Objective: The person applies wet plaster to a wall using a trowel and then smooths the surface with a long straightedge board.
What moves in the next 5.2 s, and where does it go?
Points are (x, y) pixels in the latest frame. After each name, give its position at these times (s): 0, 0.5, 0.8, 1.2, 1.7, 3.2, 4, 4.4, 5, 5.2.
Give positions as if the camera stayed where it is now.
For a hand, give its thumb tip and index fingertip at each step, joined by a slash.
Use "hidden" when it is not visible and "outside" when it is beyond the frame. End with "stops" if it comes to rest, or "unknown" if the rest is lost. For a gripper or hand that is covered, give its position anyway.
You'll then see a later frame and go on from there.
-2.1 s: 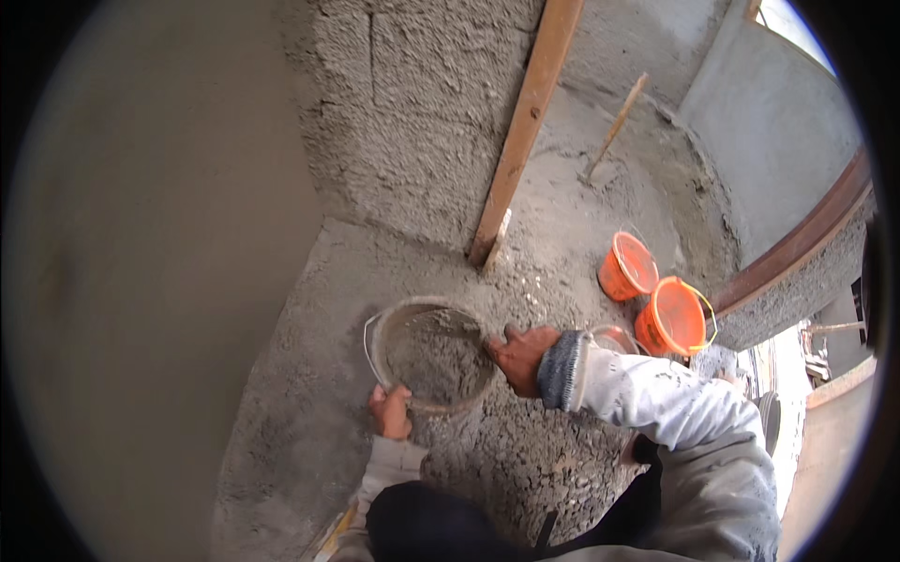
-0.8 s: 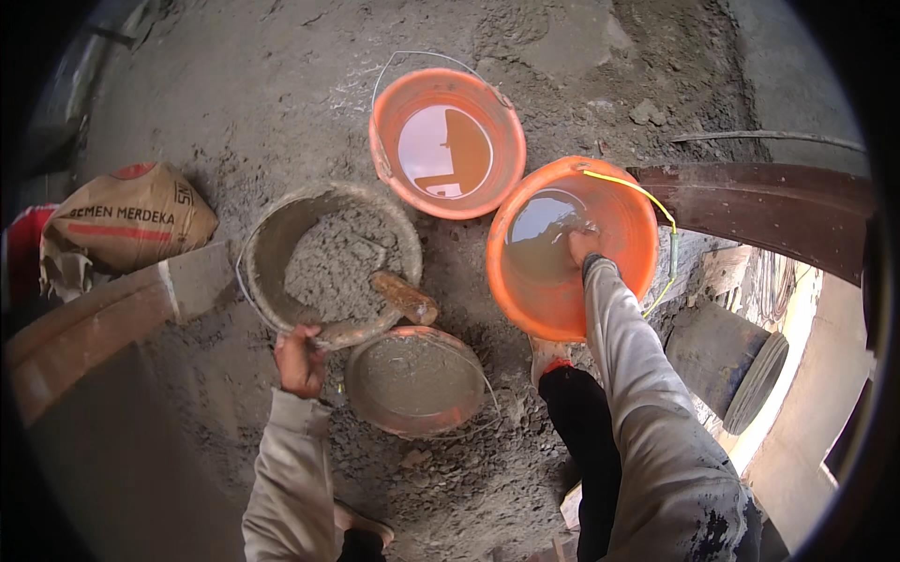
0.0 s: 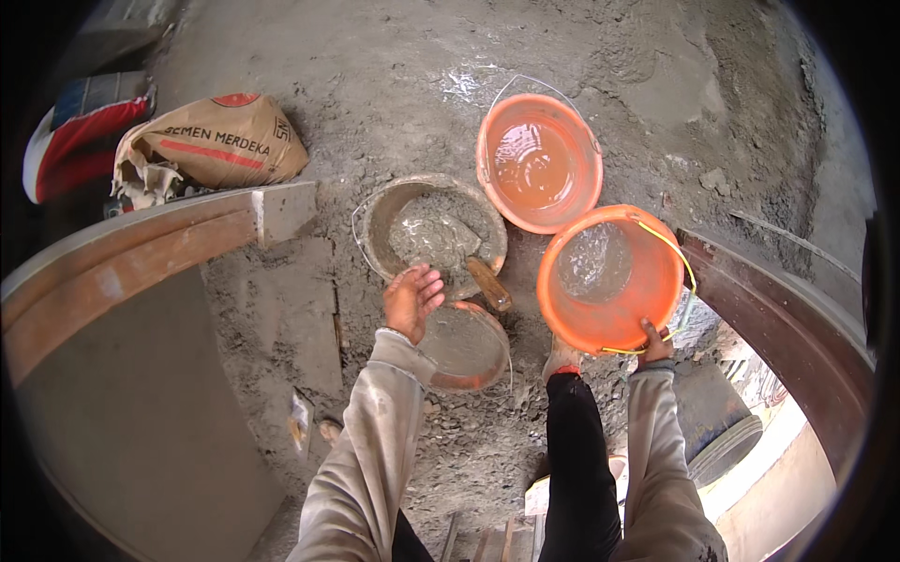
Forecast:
mortar-coated grey bucket: (433, 236) (433, 236) (433, 236) (433, 236) (435, 231) hidden hidden hidden outside outside
orange bucket with yellow handle: (610, 280) (621, 322) (591, 316) (614, 288) (613, 279) hidden hidden hidden hidden hidden
left hand: (414, 269)/(421, 268) (453, 252)/(460, 267) (459, 244)/(468, 253) (390, 265)/(367, 264) (409, 276)/(403, 264) unknown
right hand: (645, 325)/(649, 323) (657, 403)/(667, 379) (637, 408)/(652, 375) (654, 352)/(655, 326) (634, 329)/(669, 318) unknown

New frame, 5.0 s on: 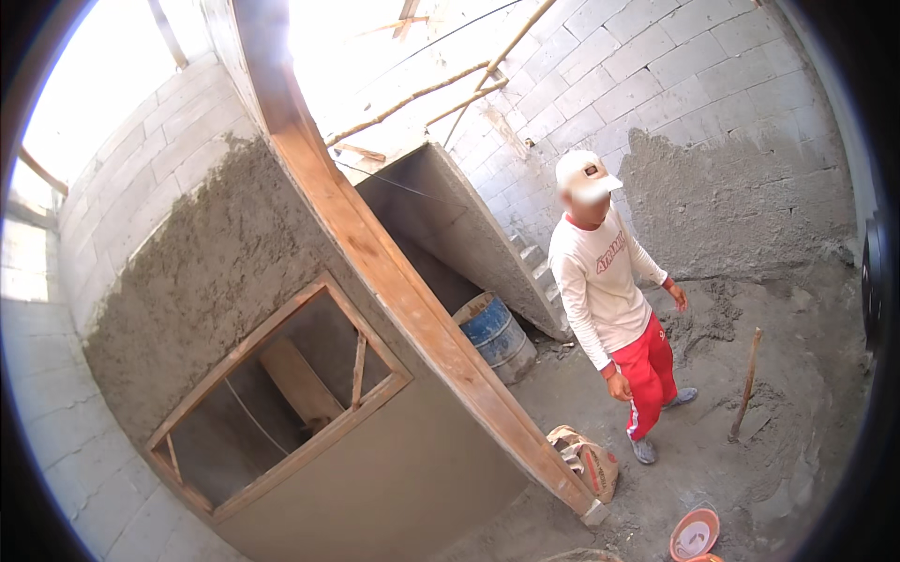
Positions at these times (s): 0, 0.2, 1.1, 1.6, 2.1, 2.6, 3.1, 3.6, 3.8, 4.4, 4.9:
mortar-coated grey bucket: (579, 556) outside outside outside outside outside outside outside outside outside outside

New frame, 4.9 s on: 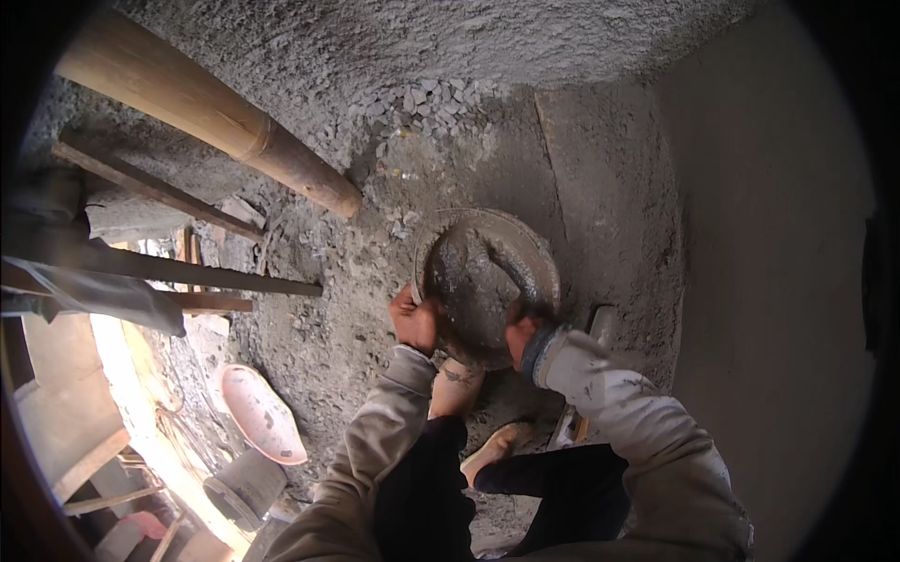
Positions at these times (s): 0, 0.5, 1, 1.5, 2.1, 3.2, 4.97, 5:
wooden-handled pointed trowel: (506, 277) (497, 287) (485, 287) (509, 286) (502, 274) (519, 286) (506, 321) (513, 325)
left hand: (430, 303)/(433, 293) (431, 282)/(433, 267) (427, 267)/(429, 264) (423, 279)/(429, 273) (435, 283)/(441, 282) stops
right hand: (521, 348)/(520, 321) (525, 336)/(521, 309) (510, 330)/(512, 308) (538, 329)/(539, 302) (537, 307)/(538, 284) (534, 337)/(540, 324) (527, 366)/(528, 343) (535, 370)/(537, 349)

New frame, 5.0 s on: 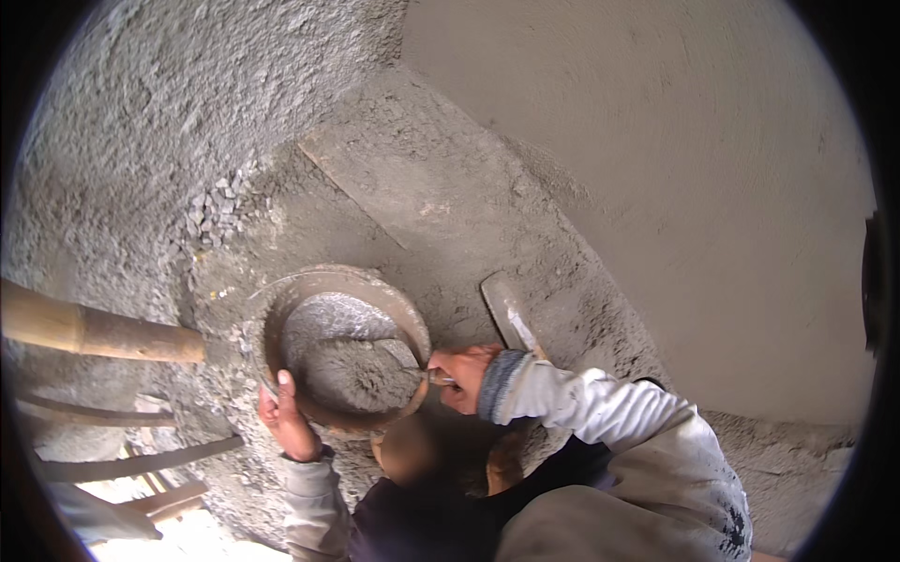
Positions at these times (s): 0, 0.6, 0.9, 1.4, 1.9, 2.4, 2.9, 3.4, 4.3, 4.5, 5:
mortar-coated grey bucket: (346, 347) (341, 352) (356, 347) (338, 352) (347, 347) (358, 341) (442, 398) (636, 480) (731, 527) (767, 490) (744, 501)
wooden-handled pointed trowel: (394, 361) (542, 210) (379, 357) (429, 319) (410, 319) (381, 343) (608, 291) (666, 472) (807, 476) (718, 500) (820, 479)
left hand: (282, 375)/(288, 369) (278, 378)/(279, 371) (301, 374)/(307, 375) (285, 380)/(286, 371) (294, 378)/(286, 364) (319, 395)/(311, 381) (396, 484)/(364, 429) outside/(545, 560) outside outside outside
right hand: (450, 389)/(437, 367) (584, 267)/(570, 251) (440, 381)/(425, 359) (498, 322)/(485, 302) (488, 340)/(475, 315) (439, 381)/(427, 354) (685, 280)/(654, 267) (715, 498)/(697, 467) (817, 472)/(815, 451) (732, 525)/(724, 499) unknown

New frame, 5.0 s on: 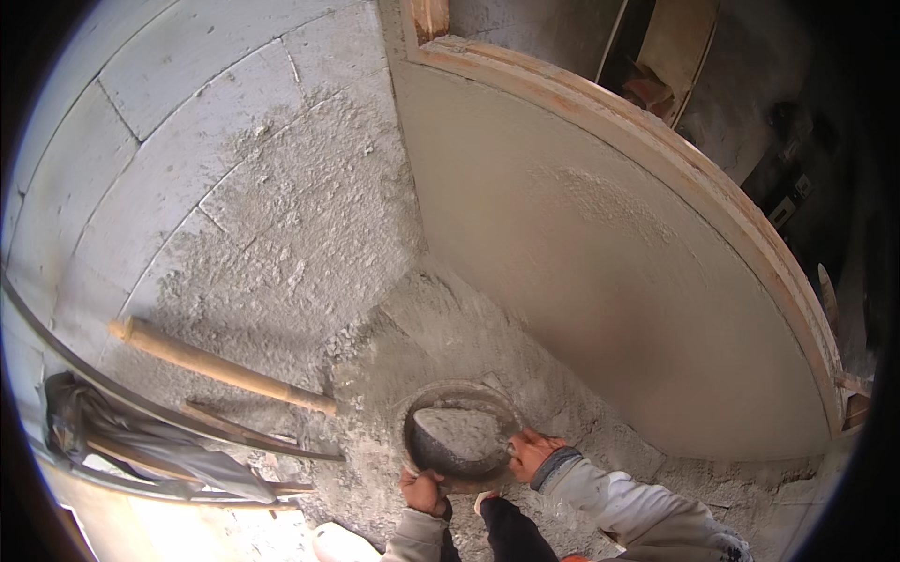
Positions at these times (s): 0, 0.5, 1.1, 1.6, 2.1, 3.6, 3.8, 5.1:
mortar-coated grey bucket: (461, 437) (370, 427) (431, 425) (445, 455) (468, 467) (594, 506) (609, 501) (555, 396)
wooden-handled pointed trowel: (470, 434) (432, 126) (438, 426) (396, 468) (541, 457) (575, 498) (604, 498) (553, 409)
left hand: (435, 475)/(425, 454) (354, 466)/(341, 447) (406, 460)/(398, 439) (433, 496)/(414, 469) (446, 505)/(434, 484) (552, 523)/(560, 507) (565, 514)/(576, 496) (508, 374)/(532, 360)
right hand: (514, 460)/(515, 445) (445, 179)/(453, 179) (474, 460)/(473, 443) (474, 476)/(467, 453) (590, 480)/(589, 463) (564, 533)/(566, 524) (586, 546)/(586, 534) (521, 449)/(517, 444)

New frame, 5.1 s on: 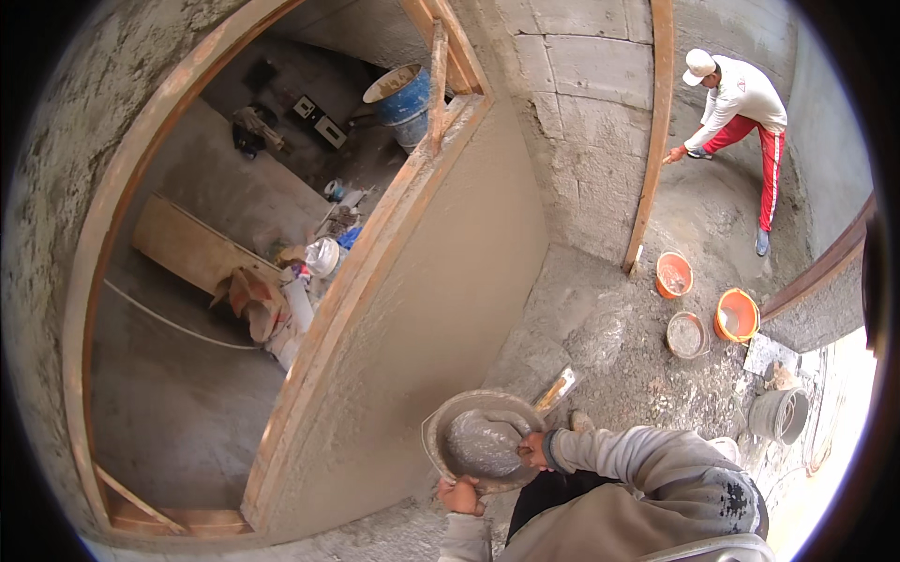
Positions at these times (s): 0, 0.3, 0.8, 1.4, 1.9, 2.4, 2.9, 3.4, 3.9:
mortar-coated grey bucket: (485, 441) (499, 413) (449, 424) (479, 426) (464, 423) (422, 474) (432, 472) (422, 469) (391, 491)
wooden-handled pointed trowel: (495, 440) (523, 420) (651, 182) (496, 404) (494, 382) (605, 199) (451, 459) (443, 436) (463, 263)
left hand: (472, 479)/(460, 465) (479, 454)/(466, 440) (441, 471)/(437, 470) (470, 467)/(452, 458) (458, 464)/(443, 455) (411, 511)/(405, 505) (427, 510)/(413, 504) (408, 505)/(395, 486) (379, 528)/(368, 517)
right hand: (526, 457)/(525, 456) (565, 439)/(549, 438) (601, 206)/(619, 198) (530, 432)/(516, 430) (558, 403)/(531, 404) (565, 207)/(589, 195) (482, 489)/(469, 480) (506, 488)/(475, 468) (477, 338)/(483, 310)

